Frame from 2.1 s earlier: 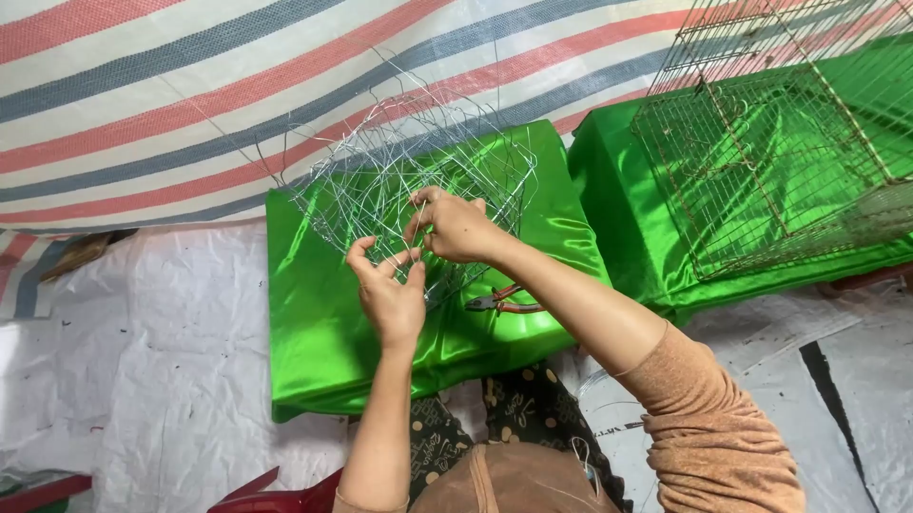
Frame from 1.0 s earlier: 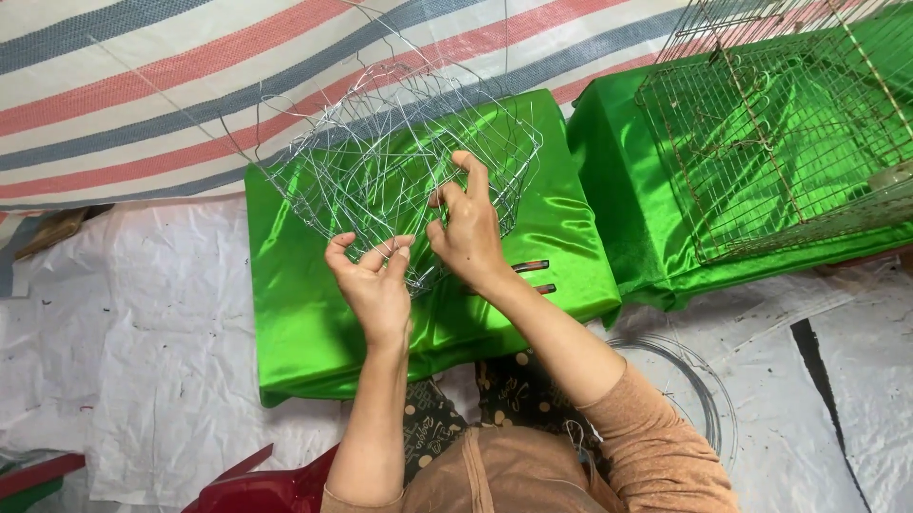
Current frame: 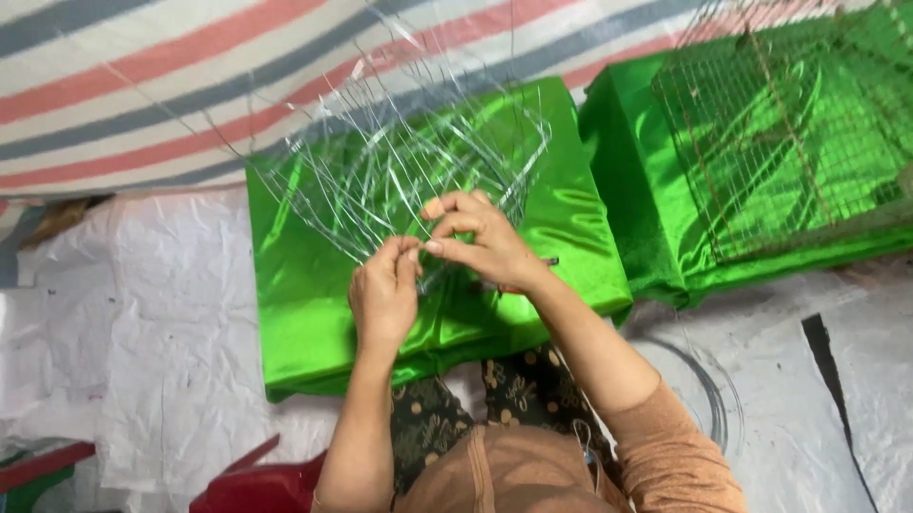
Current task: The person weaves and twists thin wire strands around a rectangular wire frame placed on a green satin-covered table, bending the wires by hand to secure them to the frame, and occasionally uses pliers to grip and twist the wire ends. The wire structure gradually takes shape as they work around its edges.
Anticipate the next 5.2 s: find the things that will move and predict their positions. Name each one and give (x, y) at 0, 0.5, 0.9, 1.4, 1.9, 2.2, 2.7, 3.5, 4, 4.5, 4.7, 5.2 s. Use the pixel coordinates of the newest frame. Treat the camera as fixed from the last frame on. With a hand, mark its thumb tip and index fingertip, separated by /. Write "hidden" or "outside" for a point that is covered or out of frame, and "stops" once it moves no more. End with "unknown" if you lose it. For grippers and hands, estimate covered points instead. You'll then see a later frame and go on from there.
left hand: (407, 254)/(422, 247) (407, 262)/(424, 253) (412, 272)/(430, 263) (431, 274)/(407, 266) (420, 252)/(414, 244) (434, 253)/(416, 251) (424, 252)/(425, 243) (415, 245)/(413, 254) (415, 250)/(406, 263) (413, 251)/(391, 214) (409, 248)/(390, 224) (395, 240)/(409, 221)
right hand: (427, 250)/(434, 251) (444, 246)/(442, 244) (428, 252)/(417, 232) (401, 259)/(403, 236) (436, 284)/(436, 269) (416, 283)/(434, 264) (424, 277)/(430, 272) (404, 235)/(408, 213) (409, 237)/(392, 196) (407, 190)/(408, 192) (416, 180)/(412, 182) (422, 212)/(414, 201)

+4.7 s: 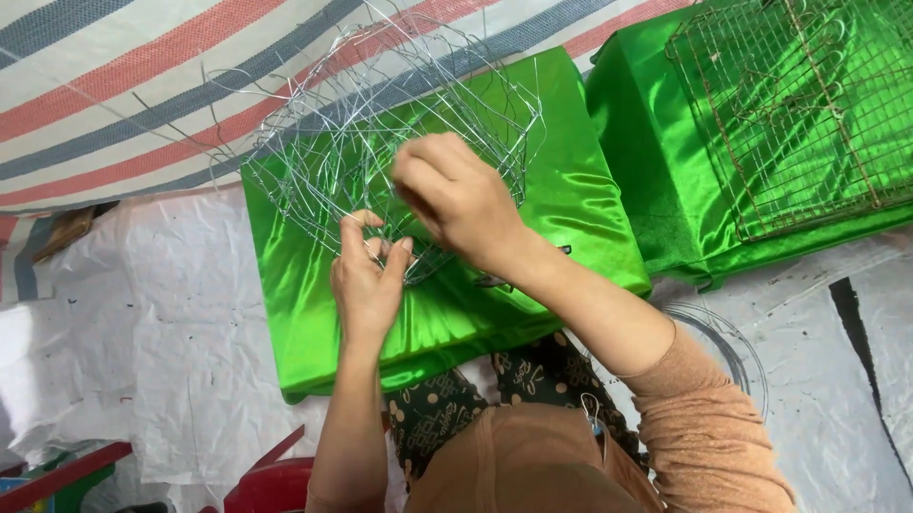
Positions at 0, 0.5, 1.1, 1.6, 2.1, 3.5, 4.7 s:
left hand: (402, 245)/(378, 221) (386, 238)/(399, 216) (387, 240)/(397, 220) (383, 232)/(389, 227) (386, 239)/(394, 228) (402, 299)/(386, 248) (412, 282)/(386, 275)
right hand: (396, 178)/(392, 181) (412, 206)/(403, 194) (411, 215)/(408, 214) (412, 216)/(411, 216) (420, 197)/(404, 191) (441, 223)/(391, 218) (395, 257)/(405, 247)

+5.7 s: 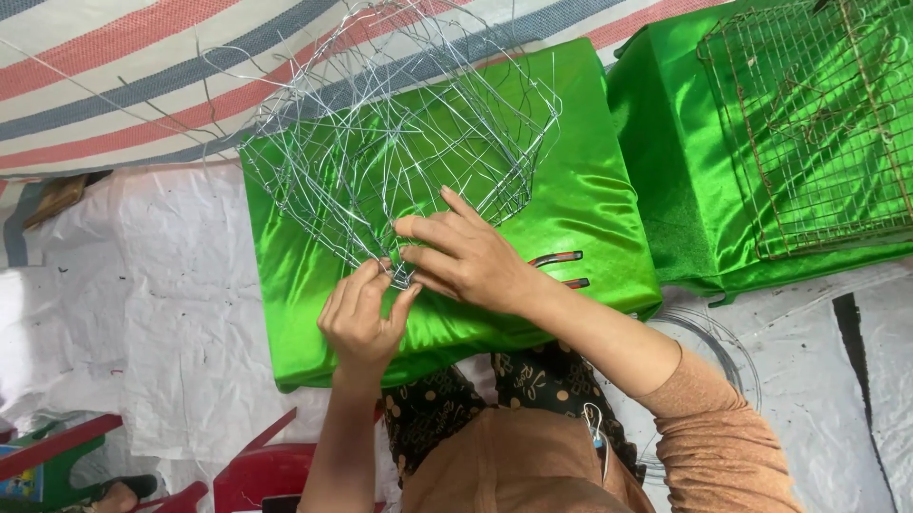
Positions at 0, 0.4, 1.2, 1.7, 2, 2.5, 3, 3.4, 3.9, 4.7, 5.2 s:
silver wire basket frame: (402, 143) (409, 140) (410, 141) (409, 138) (420, 137) stops
left hand: (417, 283)/(388, 277) (411, 284)/(392, 275) (414, 273)/(400, 264) (391, 269)/(398, 262) (398, 267)/(401, 259) (398, 265)/(402, 262) (405, 286)/(400, 270) (419, 274)/(403, 269) (393, 251)/(376, 236) (384, 247)/(388, 246) (404, 259)/(403, 231)
right hand: (407, 274)/(408, 251) (414, 279)/(408, 246) (411, 272)/(413, 244) (410, 277)/(416, 260) (416, 265)/(421, 257) (411, 269)/(409, 252) (406, 276)/(411, 242) (408, 279)/(416, 255) (407, 278)/(410, 244) (439, 236)/(425, 222) (441, 240)/(440, 214)

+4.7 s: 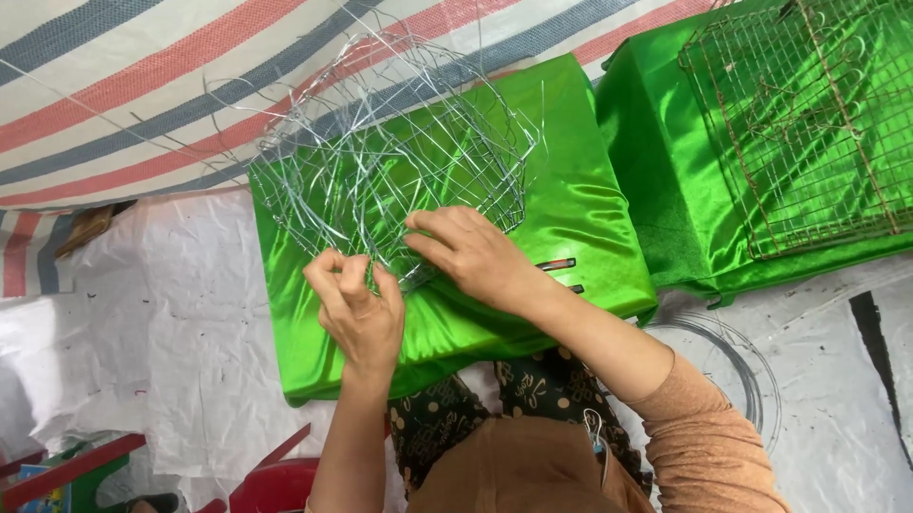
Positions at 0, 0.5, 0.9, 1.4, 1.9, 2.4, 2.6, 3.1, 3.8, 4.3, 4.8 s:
left hand: (369, 262)/(370, 262) (388, 274)/(385, 247) (401, 282)/(393, 255) (398, 280)/(397, 259) (426, 256)/(417, 241) (420, 239)/(410, 245) (409, 228)/(402, 240) (419, 237)/(396, 236) (412, 226)/(398, 240) (412, 241)/(398, 241) (412, 282)/(394, 233)
right hand: (417, 251)/(406, 237) (425, 254)/(420, 230) (424, 267)/(415, 209) (448, 242)/(432, 212) (440, 242)/(440, 219) (449, 217)/(451, 214) (450, 211)/(449, 215) (443, 213)/(434, 215) (430, 209)/(432, 210) stops

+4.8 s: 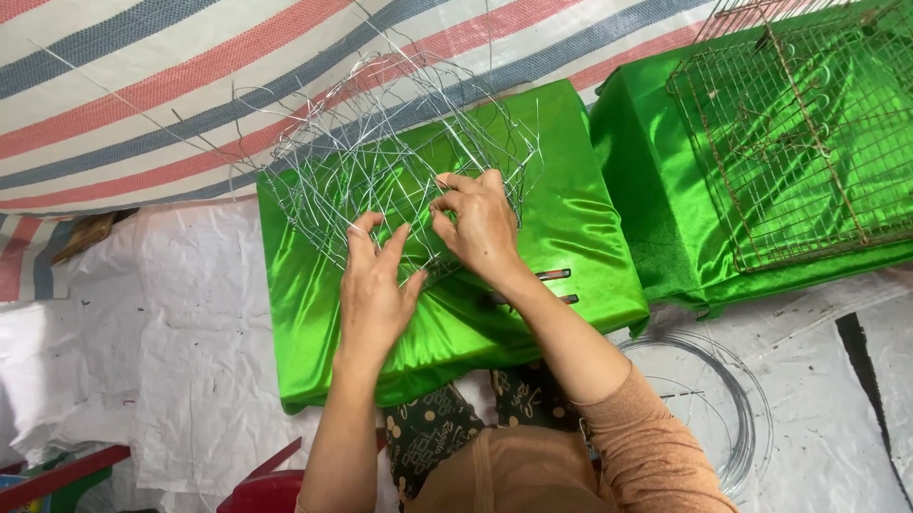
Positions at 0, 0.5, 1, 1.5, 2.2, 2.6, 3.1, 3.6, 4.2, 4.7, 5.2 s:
left hand: (418, 278)/(403, 231) (380, 265)/(391, 227) (394, 249)/(403, 235) (399, 241)/(400, 238) (425, 254)/(415, 241) (429, 262)/(421, 244) (418, 245)/(420, 244) (426, 265)/(416, 246) stops
right hand: (439, 213)/(437, 211) (436, 209)/(421, 213) (431, 217)/(424, 229) (437, 225)/(436, 218) (464, 205)/(445, 192) (461, 228)/(447, 214) (467, 224)/(467, 219) (462, 244)/(451, 237) (461, 233)/(459, 220) (454, 261)/(457, 224) (455, 248)/(448, 228)

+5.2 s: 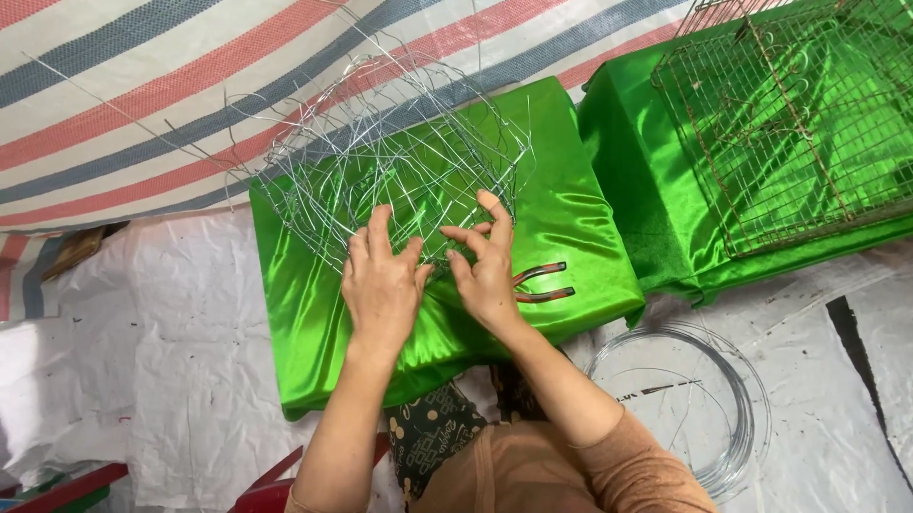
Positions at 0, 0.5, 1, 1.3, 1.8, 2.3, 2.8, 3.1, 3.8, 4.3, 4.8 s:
silver wire basket frame: (397, 171) (402, 178) (403, 177) (400, 180) (400, 180) (397, 174) (394, 177) (393, 182) stops
left hand: (423, 266)/(415, 248) (418, 270)/(413, 252) (423, 268)/(417, 253) (435, 261)/(420, 253) (436, 260)/(420, 251) (439, 249)/(448, 234) (414, 281)/(394, 262) (416, 275)/(408, 264) (433, 252)/(446, 229) stops
right hand: (448, 252)/(441, 232) (443, 239)/(444, 235) (440, 240)/(453, 239) (455, 243)/(444, 215) (455, 237)/(468, 227) (449, 236)/(451, 215) (448, 236)/(453, 224) (445, 238)/(451, 226) (497, 200)/(493, 190) (505, 199)/(493, 189) (509, 140)/(495, 98)

